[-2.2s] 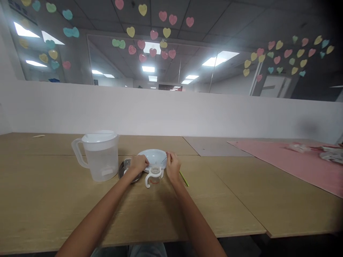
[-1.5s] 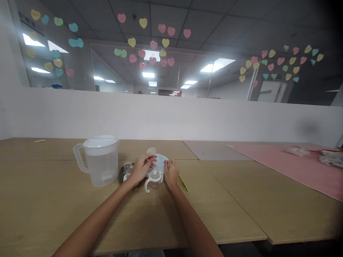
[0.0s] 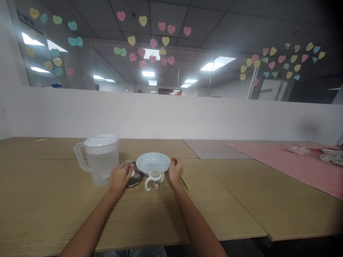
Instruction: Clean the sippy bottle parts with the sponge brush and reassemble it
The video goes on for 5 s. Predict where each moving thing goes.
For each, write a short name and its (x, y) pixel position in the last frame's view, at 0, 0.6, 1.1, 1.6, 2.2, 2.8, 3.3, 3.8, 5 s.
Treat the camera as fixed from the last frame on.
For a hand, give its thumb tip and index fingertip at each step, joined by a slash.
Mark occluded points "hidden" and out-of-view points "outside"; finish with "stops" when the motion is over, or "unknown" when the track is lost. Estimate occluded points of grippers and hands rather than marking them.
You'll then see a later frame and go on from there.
white screw collar ring: (131, 172) (142, 176) (141, 179) (140, 175) (145, 178) (147, 176) (163, 166) (157, 171) (153, 172)
translucent silicone nipple: hidden hidden hidden hidden hidden (140, 169) (164, 160) hidden (155, 167)
left hand: (131, 167)/(130, 168) (137, 176)/(139, 173) (136, 174)/(137, 174) (135, 169)/(137, 167) (139, 172)/(142, 168) (139, 172)/(141, 164) (156, 183)/(151, 166) stops
right hand: (174, 161)/(171, 158) (138, 183)/(140, 168) (136, 183)/(139, 170) (137, 178)/(139, 168) (143, 179)/(143, 169) (145, 179)/(146, 173) (160, 161)/(164, 164) (155, 169)/(157, 167) (158, 169)/(158, 168)

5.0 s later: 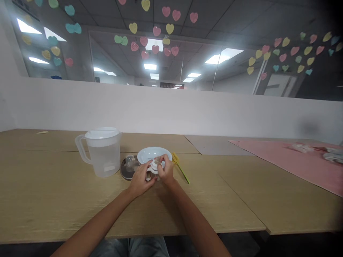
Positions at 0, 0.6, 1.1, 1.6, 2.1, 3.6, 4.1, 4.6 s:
left hand: (155, 176)/(153, 160) (154, 177)/(152, 162) (154, 177)/(150, 163) (154, 177)/(149, 162) (151, 174)/(152, 160) (152, 176)/(149, 162) (151, 176)/(150, 162) (135, 165)/(136, 159)
right hand: (160, 164)/(160, 162) (157, 163)/(158, 165) (162, 164)/(160, 163) (162, 164)/(159, 164) (149, 174)/(146, 174) (150, 167)/(152, 162) (148, 166)/(155, 162) (146, 167)/(154, 163)

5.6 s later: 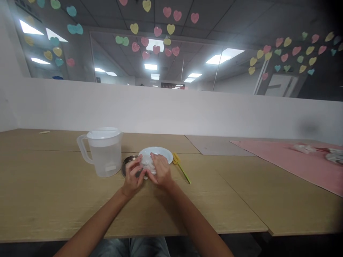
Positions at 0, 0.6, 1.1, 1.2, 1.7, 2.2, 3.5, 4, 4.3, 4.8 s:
clear dome bottle cap: (146, 161) (152, 160) stops
left hand: (143, 170)/(141, 165) (147, 169)/(146, 156) (149, 171)/(148, 157) (149, 171)/(148, 157) (148, 171)/(150, 160) (148, 171)/(150, 161) (148, 171)/(149, 161) (154, 175)/(151, 164) (154, 175)/(151, 162) (153, 174)/(151, 168)
right hand: (147, 170)/(152, 154) (152, 164)/(157, 152) (153, 167)/(156, 155) (153, 167)/(156, 156) (153, 167)/(156, 157) (152, 168)/(157, 157) (161, 161)/(157, 159) (149, 167)/(154, 155) (151, 164)/(156, 155) (149, 167)/(155, 154)

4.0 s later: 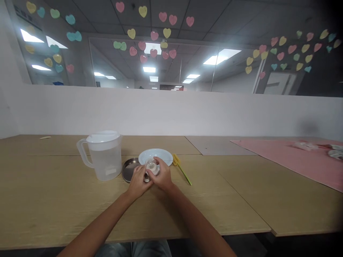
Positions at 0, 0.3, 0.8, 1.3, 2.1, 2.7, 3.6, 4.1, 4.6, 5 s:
white screw collar ring: (153, 169) (152, 169) (152, 168) (153, 168) (153, 168) (151, 168) (153, 168) (151, 167) (155, 162) (169, 156)
translucent silicone nipple: (152, 166) (152, 165) (152, 164) (153, 165) (153, 165) (150, 164) (153, 165) (150, 166) (154, 160) (168, 155)
clear dome bottle cap: (152, 165) (152, 164) (152, 163) (167, 156) (164, 160) (160, 160) (153, 160) stops
left hand: (154, 177)/(152, 166) (154, 178)/(151, 164) (154, 176)/(152, 170) (156, 178)/(152, 164) (156, 178)/(153, 164) (153, 176)/(151, 167) (155, 179)/(150, 161) (150, 177)/(149, 161) (154, 177)/(147, 158) (154, 177)/(147, 158)
right hand: (149, 169)/(154, 157) (151, 166)/(155, 157) (149, 170)/(155, 156) (165, 158)/(168, 150) (163, 158)/(160, 158) (146, 169)/(150, 164) (165, 155)/(163, 156) (146, 172)/(148, 161) (152, 163)/(156, 153) (165, 157)/(170, 148)

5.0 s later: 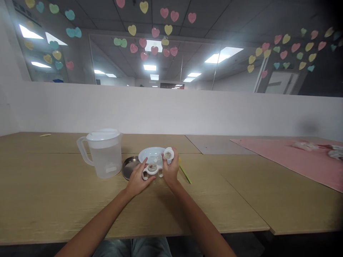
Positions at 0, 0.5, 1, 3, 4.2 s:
right hand: (165, 155)/(171, 147) (166, 154)/(171, 148) (160, 156)/(163, 153) (161, 155)/(164, 154) (166, 155)/(169, 153)

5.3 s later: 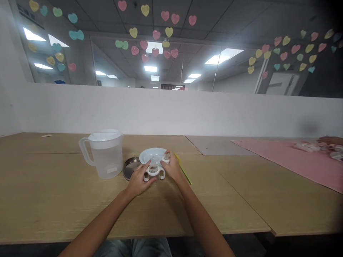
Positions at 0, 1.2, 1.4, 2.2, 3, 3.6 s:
clear plastic pitcher with white lid: (107, 155) (107, 155) (107, 155) (113, 154) (119, 152) (121, 153)
left hand: (155, 177)/(151, 160) (155, 177)/(153, 162) (136, 164)/(131, 152) unknown

